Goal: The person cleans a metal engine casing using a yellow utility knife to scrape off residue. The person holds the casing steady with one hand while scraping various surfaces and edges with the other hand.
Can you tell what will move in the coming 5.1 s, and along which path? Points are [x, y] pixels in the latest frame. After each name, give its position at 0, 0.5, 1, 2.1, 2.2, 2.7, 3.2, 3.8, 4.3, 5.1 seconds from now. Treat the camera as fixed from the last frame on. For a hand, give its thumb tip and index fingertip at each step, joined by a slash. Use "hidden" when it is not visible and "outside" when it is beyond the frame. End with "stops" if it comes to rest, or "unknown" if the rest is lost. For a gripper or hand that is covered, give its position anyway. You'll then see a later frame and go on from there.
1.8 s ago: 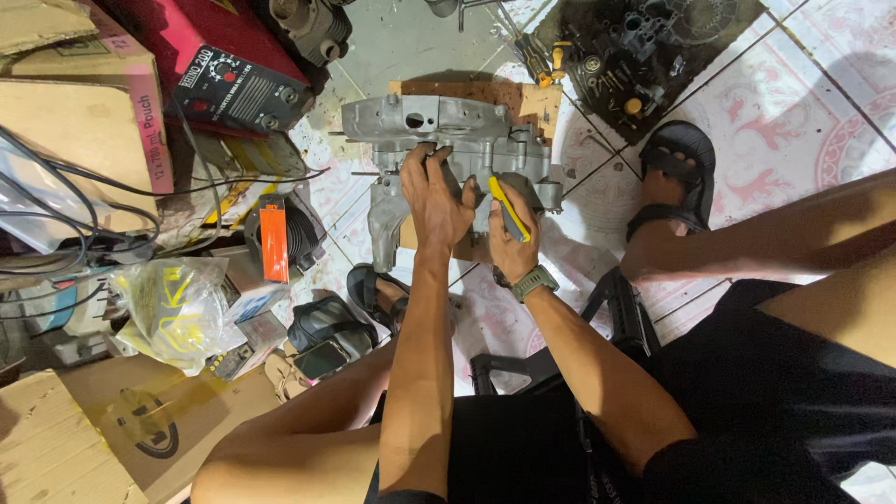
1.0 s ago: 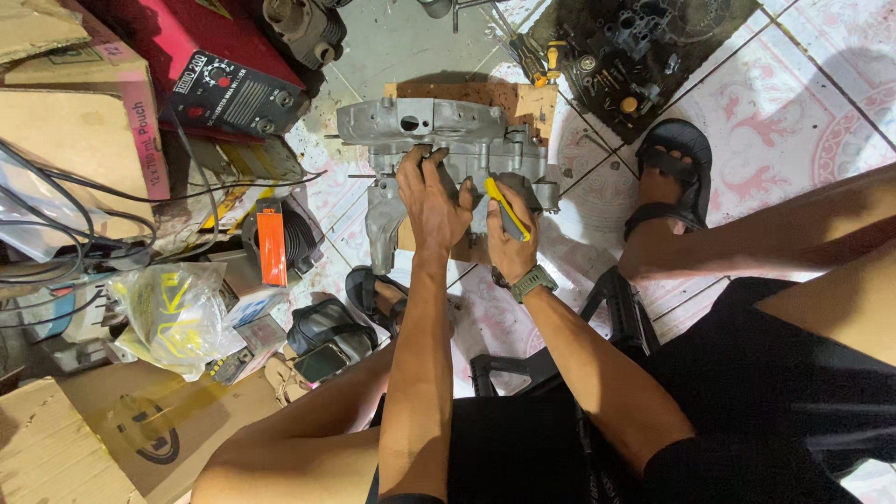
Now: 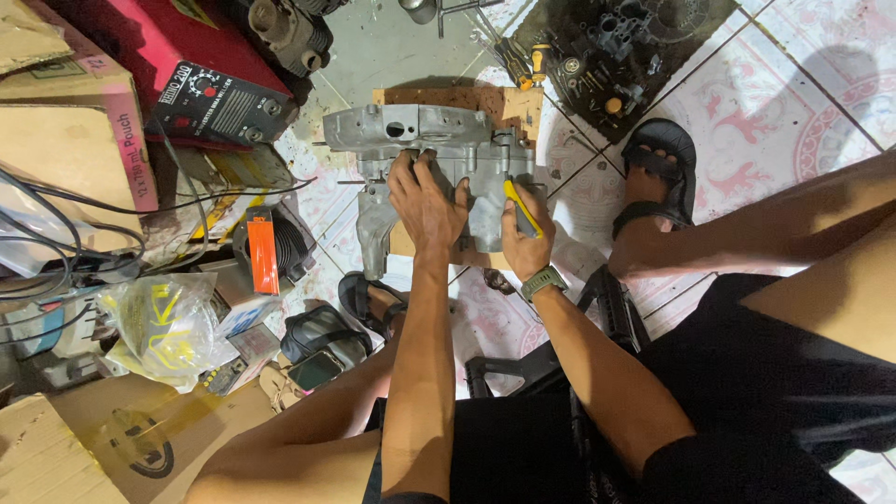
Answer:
yellow utility knife: [524, 209] [522, 208] [539, 204] [499, 201] [500, 203] [498, 203] [497, 199] [480, 186] [453, 181] [453, 177]
gray metal engine casing: [434, 168] [434, 168] [432, 168] [432, 167] [429, 168] [433, 169] [432, 169] [424, 167] [411, 170] [415, 169]
left hand: [465, 186]/[430, 157] [465, 185]/[430, 155] [486, 205]/[468, 175] [421, 173]/[404, 176] [421, 173]/[385, 154] [435, 179]/[397, 157] [448, 189]/[396, 156] [451, 193]/[394, 155] [449, 196]/[391, 158] [454, 204]/[396, 156]
right hand: [510, 201]/[515, 186] [508, 204]/[515, 185] [527, 193]/[532, 179] [483, 199]/[489, 178] [487, 199]/[492, 179] [482, 199]/[487, 178] [483, 192]/[484, 170] [464, 182]/[466, 160] [444, 185]/[432, 166] [441, 175]/[435, 169]

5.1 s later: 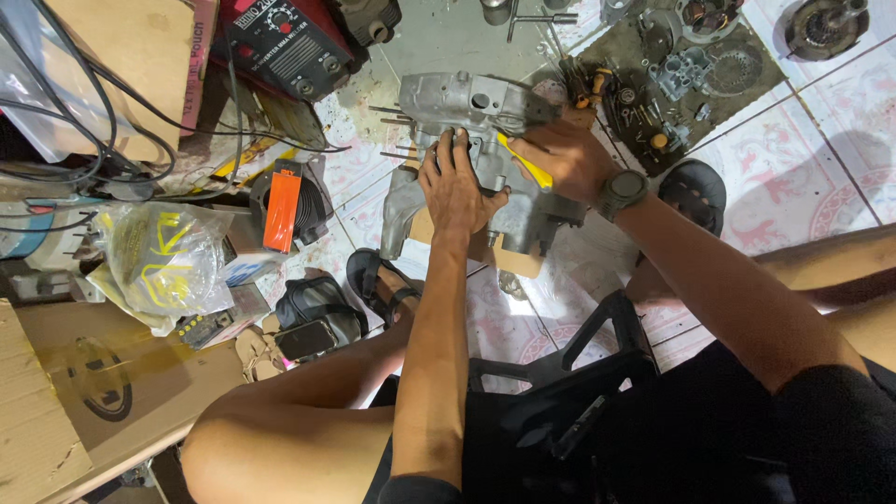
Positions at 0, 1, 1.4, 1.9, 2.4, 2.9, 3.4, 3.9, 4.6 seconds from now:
right hand: [514, 157]/[511, 149] [520, 163]/[519, 157] [525, 165]/[527, 160] [516, 164]/[510, 152] [512, 159]/[506, 148] [508, 163]/[505, 150] [512, 165]/[507, 151] [516, 159]/[509, 152] [521, 169]/[509, 144]

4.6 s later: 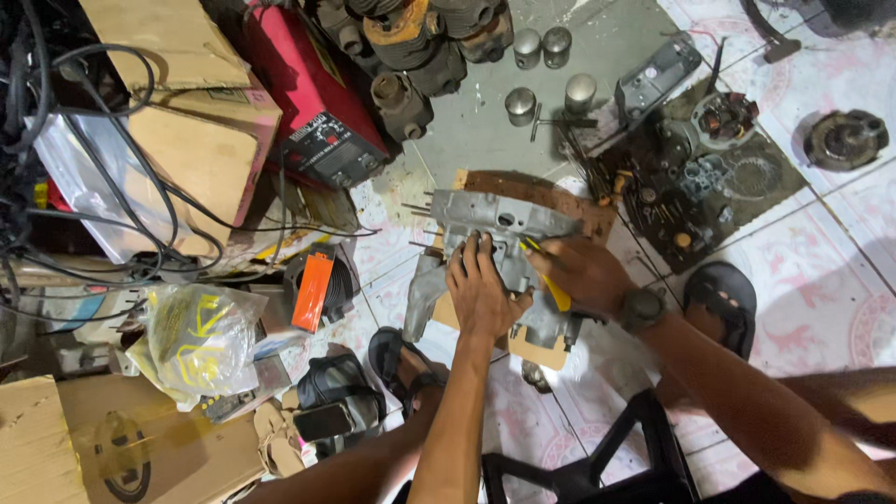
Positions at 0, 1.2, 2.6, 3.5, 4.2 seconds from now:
yellow utility knife: [546, 272] [541, 263] [539, 258] [540, 248] [535, 251]
right hand: [542, 277]/[530, 255] [528, 263]/[523, 251] [529, 260]/[518, 250] [529, 254]/[530, 248] [525, 263]/[531, 261]

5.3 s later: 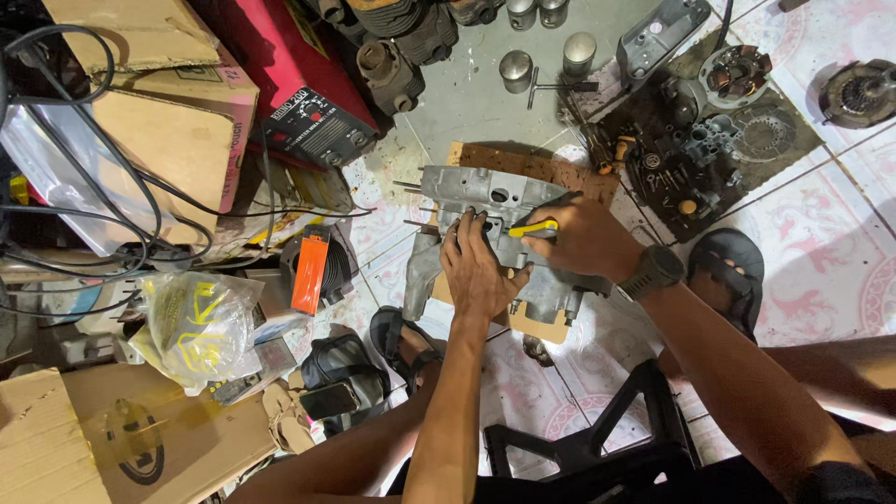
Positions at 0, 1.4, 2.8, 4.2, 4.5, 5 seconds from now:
yellow utility knife: [535, 228] [598, 206] [599, 219] [601, 219] [607, 220] [612, 225]
left hand: [524, 273]/[482, 216] [511, 248]/[507, 253] [534, 249]/[509, 219] [537, 249]/[513, 212] [539, 250]/[510, 208] [544, 263]/[521, 214]
right hand: [527, 243]/[531, 232] [577, 221]/[577, 206] [579, 228]/[577, 215] [579, 228]/[579, 215] [586, 226]/[585, 212] [590, 229]/[591, 218]

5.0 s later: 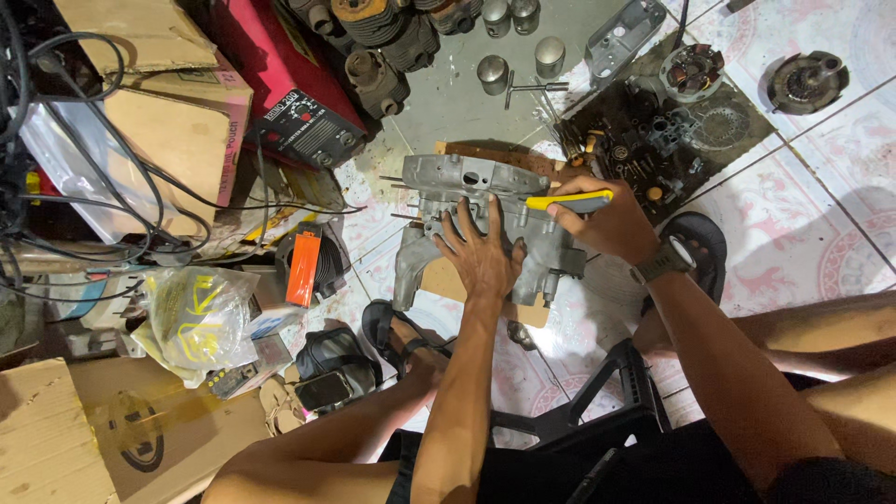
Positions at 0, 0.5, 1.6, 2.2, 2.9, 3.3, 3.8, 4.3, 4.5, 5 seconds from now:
yellow utility knife: [570, 200] [575, 204] [592, 205] [594, 204] [597, 205] [604, 205] [613, 207] [600, 214] [604, 211] [597, 205]
left hand: [517, 244]/[492, 198] [516, 242]/[486, 194] [531, 249]/[521, 212] [524, 243]/[519, 232] [522, 245]/[508, 215] [530, 253]/[507, 255] [550, 260]/[549, 231] [536, 240]/[535, 220] [536, 237]/[537, 217] [548, 246]/[551, 217]
right hand: [551, 205]/[551, 195] [557, 203]/[561, 198] [572, 206]/[581, 202] [576, 203]/[583, 199] [579, 208]/[586, 202] [587, 209]/[594, 204] [598, 210]/[602, 204] [587, 218]/[576, 203] [601, 209]/[589, 196] [606, 196]/[595, 196]

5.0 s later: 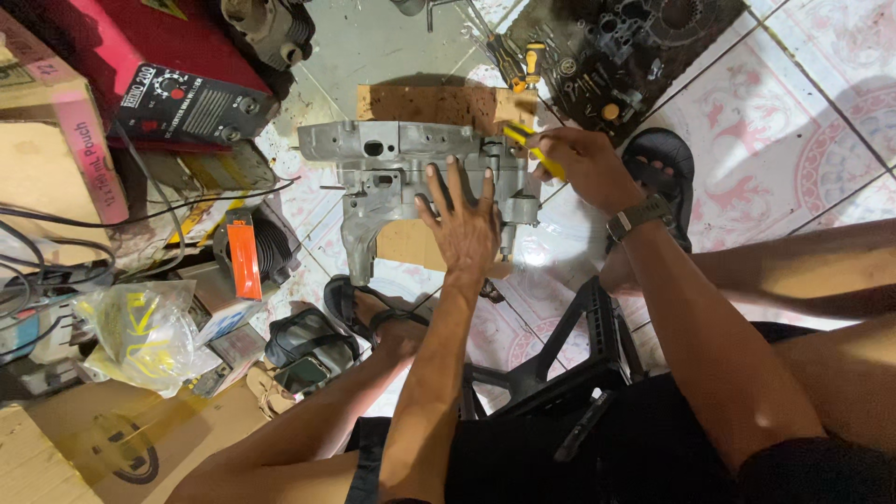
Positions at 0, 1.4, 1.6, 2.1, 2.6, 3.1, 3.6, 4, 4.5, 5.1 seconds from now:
yellow utility knife: [535, 151] [498, 188] stops
left hand: [491, 203]/[488, 171] [488, 224]/[490, 184] [486, 222]/[492, 186] [488, 222]/[492, 188] [485, 224]/[492, 192] [489, 216]/[492, 189] [487, 227]/[492, 190] stops
right hand: [543, 140]/[531, 141] [505, 203]/[508, 181] [510, 206]/[509, 177] [506, 207]/[506, 179] [504, 203]/[509, 191] [499, 210]/[505, 182] [508, 217]/[508, 183] [510, 203]/[515, 191] [506, 208]/[509, 181] [509, 206]/[515, 188]

